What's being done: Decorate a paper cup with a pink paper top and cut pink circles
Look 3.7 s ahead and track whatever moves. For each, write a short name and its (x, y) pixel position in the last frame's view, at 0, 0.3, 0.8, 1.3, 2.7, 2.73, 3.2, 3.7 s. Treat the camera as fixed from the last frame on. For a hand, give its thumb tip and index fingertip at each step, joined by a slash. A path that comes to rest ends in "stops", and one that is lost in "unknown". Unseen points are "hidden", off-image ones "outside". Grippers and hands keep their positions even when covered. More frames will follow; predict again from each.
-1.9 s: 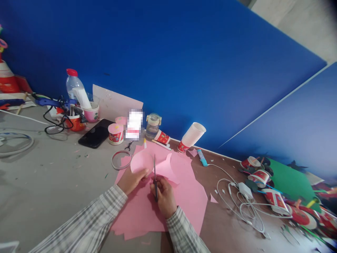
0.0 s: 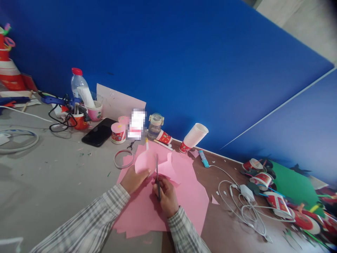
left hand: (150, 171)/(147, 176) (150, 170)/(146, 176) (149, 171)/(146, 176) (149, 171)/(146, 176) (147, 169)/(146, 173) (147, 169)/(146, 173) (146, 169)/(145, 174) (146, 165)/(145, 169)

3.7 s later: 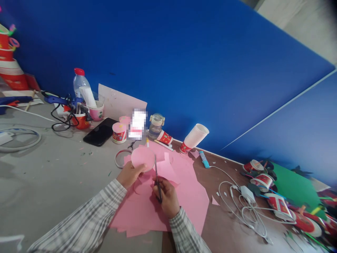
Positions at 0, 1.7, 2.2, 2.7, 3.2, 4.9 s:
pink paper circle: (143, 159) (144, 161) (145, 161) (145, 162) (146, 162) (145, 166)
left hand: (146, 165)/(146, 168) (151, 168)/(146, 175) (151, 169)/(146, 175) (150, 170)/(145, 174) (150, 172)/(145, 174) (148, 177)/(144, 179)

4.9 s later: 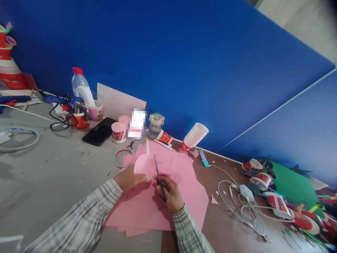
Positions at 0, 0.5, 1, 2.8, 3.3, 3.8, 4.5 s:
black-handled scissors: (158, 178) (158, 178) (157, 178) (157, 177) (158, 176) (158, 176) (172, 172)

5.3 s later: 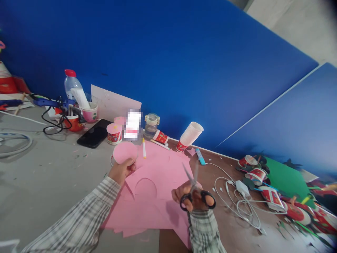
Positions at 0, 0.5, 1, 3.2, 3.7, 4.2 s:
black-handled scissors: (194, 188) (182, 165) (186, 165) (182, 166) (185, 167) (217, 170)
pink paper circle: (125, 153) (136, 157) (149, 169) (147, 164) (159, 176) (147, 216)
pink paper sheet with cutouts: (157, 174) (157, 174) (157, 174) (165, 171) (171, 176) (183, 167)
left hand: (135, 157)/(134, 157) (142, 167)/(139, 170) (148, 175)/(149, 168) (145, 166)/(145, 168) (151, 178)/(150, 177) (149, 202)/(146, 199)
right hand: (210, 200)/(184, 193) (177, 172)/(181, 165) (184, 171)/(186, 164) (177, 172)/(181, 165) (178, 175)/(184, 165) (200, 172)/(214, 171)

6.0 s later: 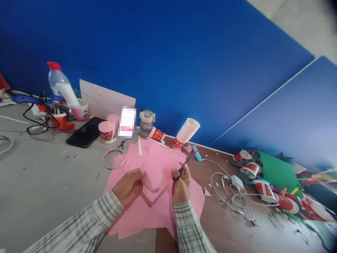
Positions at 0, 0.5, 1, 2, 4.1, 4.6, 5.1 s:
black-handled scissors: (184, 165) (179, 169) (175, 167) (172, 169) (177, 168) (171, 169) (173, 169)
pink paper circle: (151, 174) (146, 170) (151, 168) (150, 170) (151, 172) (150, 167) (149, 162)
pink paper sheet with cutouts: (162, 165) (158, 162) (155, 150) (157, 158) (155, 157) (152, 152) (149, 147)
left hand: (148, 171)/(144, 174) (145, 172)/(140, 159) (145, 168)/(125, 149) (144, 169)/(125, 146) (145, 169)/(137, 173) unknown
right hand: (174, 169)/(180, 163) (170, 171)/(175, 163) (167, 170)/(172, 164) (163, 172)/(170, 165) (168, 171)/(175, 163) (161, 175)/(168, 163) (164, 173)/(169, 165)

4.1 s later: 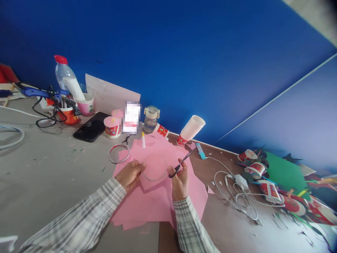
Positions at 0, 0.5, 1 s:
pink paper circle: (155, 167) (154, 163) (153, 158)
pink paper sheet with cutouts: (158, 153) (156, 148) (153, 143)
right hand: (171, 167)/(179, 159) (164, 170)/(171, 159) (168, 169)/(172, 161)

